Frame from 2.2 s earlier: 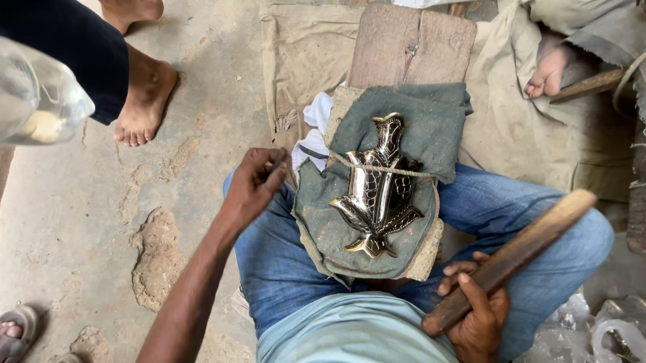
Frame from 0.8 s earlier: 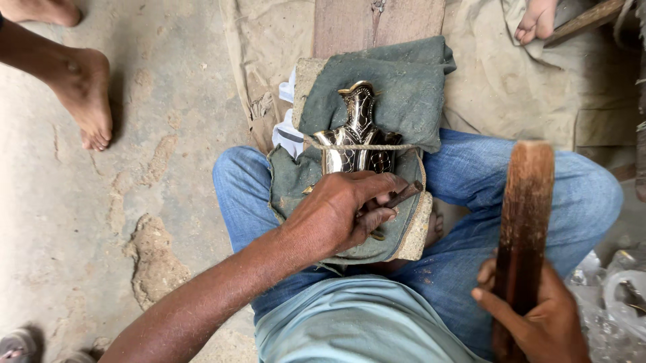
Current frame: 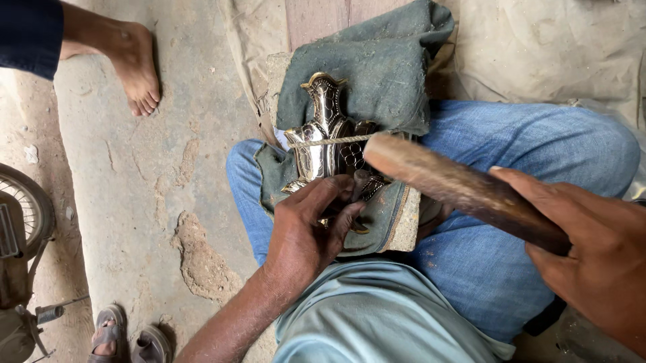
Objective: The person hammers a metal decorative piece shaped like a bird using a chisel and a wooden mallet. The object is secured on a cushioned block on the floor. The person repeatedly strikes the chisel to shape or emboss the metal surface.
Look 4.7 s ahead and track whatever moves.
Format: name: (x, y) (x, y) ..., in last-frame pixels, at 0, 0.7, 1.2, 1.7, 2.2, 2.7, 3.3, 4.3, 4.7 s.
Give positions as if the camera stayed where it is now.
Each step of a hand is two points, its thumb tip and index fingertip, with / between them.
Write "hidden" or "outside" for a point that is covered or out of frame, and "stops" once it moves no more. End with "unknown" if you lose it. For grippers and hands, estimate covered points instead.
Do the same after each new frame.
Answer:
wooden stick mallet: (472, 194) (478, 160) (593, 140) (456, 150) (441, 165) (460, 142) (462, 171) (617, 148) outside
right hand: (515, 231)/(498, 167) (500, 216)/(500, 150) (514, 196)/(519, 146) (502, 195)/(500, 136) (508, 197)/(474, 139) (504, 194)/(473, 139) (505, 191)/(489, 139) (548, 165)/(569, 160) (583, 161)/(583, 148)

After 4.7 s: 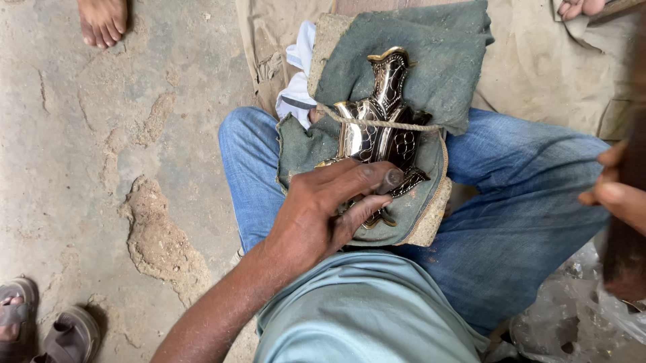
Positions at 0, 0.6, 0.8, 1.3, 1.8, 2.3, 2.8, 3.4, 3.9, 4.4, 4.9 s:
wooden stick mallet: (630, 207) (572, 188) (530, 192) (515, 200) (546, 186) (562, 190) outside outside outside outside (562, 235)
small metal chisel: (387, 183) (395, 184) (393, 186) (387, 185) (390, 183) (387, 184) (387, 178) (387, 180) (383, 184) (379, 184) (332, 166)
left hand: (386, 209)/(391, 174) (389, 207)/(399, 171) (388, 207)/(401, 170) (384, 204)/(398, 165) (383, 204)/(395, 166) (382, 206)/(392, 168) (381, 204)/(388, 164) (379, 206)/(385, 167) (376, 206)/(386, 168) (370, 207)/(379, 172) (342, 190)/(341, 161)
right hand: (565, 189)/(565, 177) (537, 255)/(559, 212) (544, 252)/(556, 231) (545, 249)/(562, 216) (539, 244)/(563, 232) (574, 250)/(597, 228) (612, 235)/outside (622, 283)/(628, 242) (617, 225)/outside (625, 215)/outside (499, 279)/(516, 258)

